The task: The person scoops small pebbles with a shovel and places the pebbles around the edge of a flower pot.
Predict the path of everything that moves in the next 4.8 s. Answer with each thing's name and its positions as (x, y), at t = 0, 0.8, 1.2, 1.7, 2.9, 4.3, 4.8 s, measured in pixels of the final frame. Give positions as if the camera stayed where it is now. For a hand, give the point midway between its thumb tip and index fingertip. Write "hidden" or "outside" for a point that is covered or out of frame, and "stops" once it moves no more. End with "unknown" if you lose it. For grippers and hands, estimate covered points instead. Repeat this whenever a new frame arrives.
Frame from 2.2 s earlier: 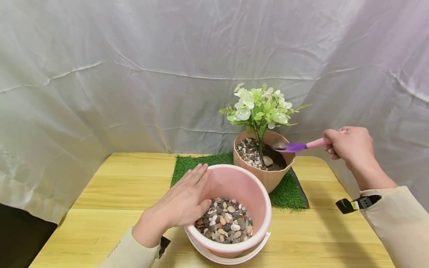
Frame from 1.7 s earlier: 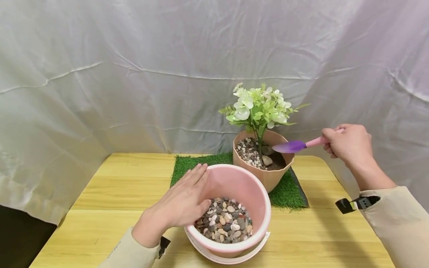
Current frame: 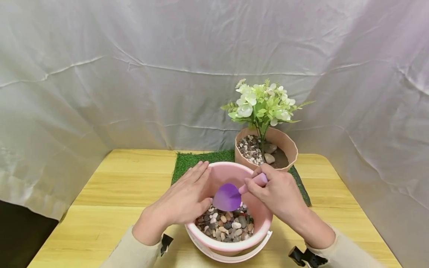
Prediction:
purple shovel with pink handle: (235, 194) (233, 195) (234, 196) (235, 198) (244, 194) (241, 208) (235, 207)
right hand: (251, 181) (245, 184) (246, 186) (245, 186) (256, 183) (245, 191) (243, 190)

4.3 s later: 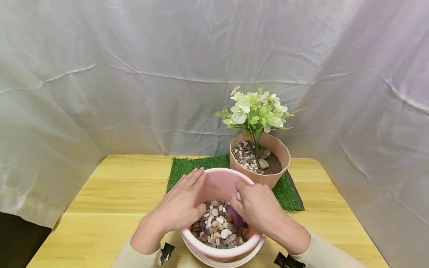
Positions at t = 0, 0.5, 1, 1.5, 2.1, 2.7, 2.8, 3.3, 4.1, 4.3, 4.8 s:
purple shovel with pink handle: (235, 214) (230, 213) (229, 213) (227, 214) (222, 216) stops

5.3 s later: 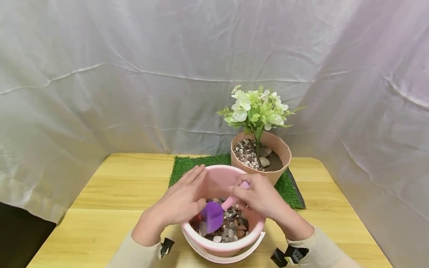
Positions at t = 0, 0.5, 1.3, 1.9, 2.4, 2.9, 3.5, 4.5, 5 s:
purple shovel with pink handle: (219, 211) (220, 211) (222, 209) (222, 208) (223, 208) (227, 209) (237, 203) (301, 151) (305, 148)
small scoop of pebbles: (202, 228) (202, 229) (202, 226) (201, 225) (201, 225) (202, 225) (210, 215) (271, 150) (280, 149)
right hand: (232, 192) (233, 193) (238, 189) (238, 189) (241, 189) (247, 190) (260, 184) (326, 142) (329, 140)

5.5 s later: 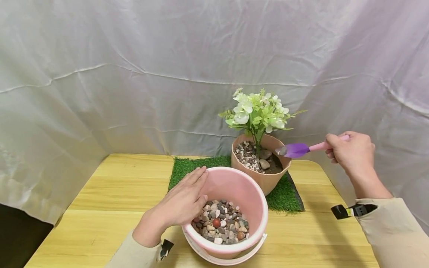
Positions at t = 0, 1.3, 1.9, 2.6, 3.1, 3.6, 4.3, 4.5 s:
purple shovel with pink handle: (306, 150) (288, 155) (245, 193) (232, 197) (227, 201) (222, 208) (220, 211) (221, 212)
small scoop of pebbles: (282, 151) hidden (277, 160) stops
right hand: (330, 141) (316, 145) (262, 183) (241, 190) (234, 194) stops

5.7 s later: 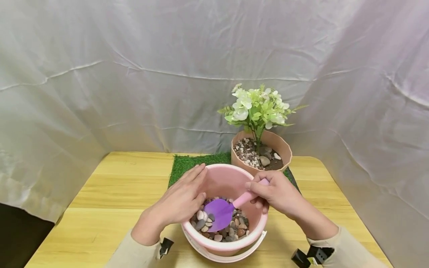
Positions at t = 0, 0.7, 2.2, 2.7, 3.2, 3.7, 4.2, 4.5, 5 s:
purple shovel with pink handle: (229, 208) (232, 213) (262, 191) (284, 165) (305, 145) (300, 141) (301, 141) (302, 140) (303, 138)
scoop of mixed pebbles: (204, 220) (207, 222) (231, 193) (251, 161) (279, 141) (276, 138) (278, 138) (278, 138) (281, 138)
right hand: (249, 191) (254, 195) (287, 176) (311, 154) (331, 138) (323, 134) (325, 133) (323, 128) (324, 125)

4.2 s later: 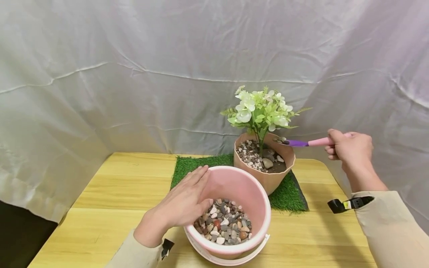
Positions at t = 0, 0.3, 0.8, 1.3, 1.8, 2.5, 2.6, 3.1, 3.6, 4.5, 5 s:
purple shovel with pink handle: (305, 144) (306, 142) (307, 141) (309, 144) (309, 151) (267, 180) (260, 185) (248, 202) (239, 202) (228, 210) (226, 214)
right hand: (329, 135) (327, 131) (328, 128) (330, 131) (333, 140) (291, 166) (283, 172) (261, 190) (249, 198) (238, 201) (238, 199)

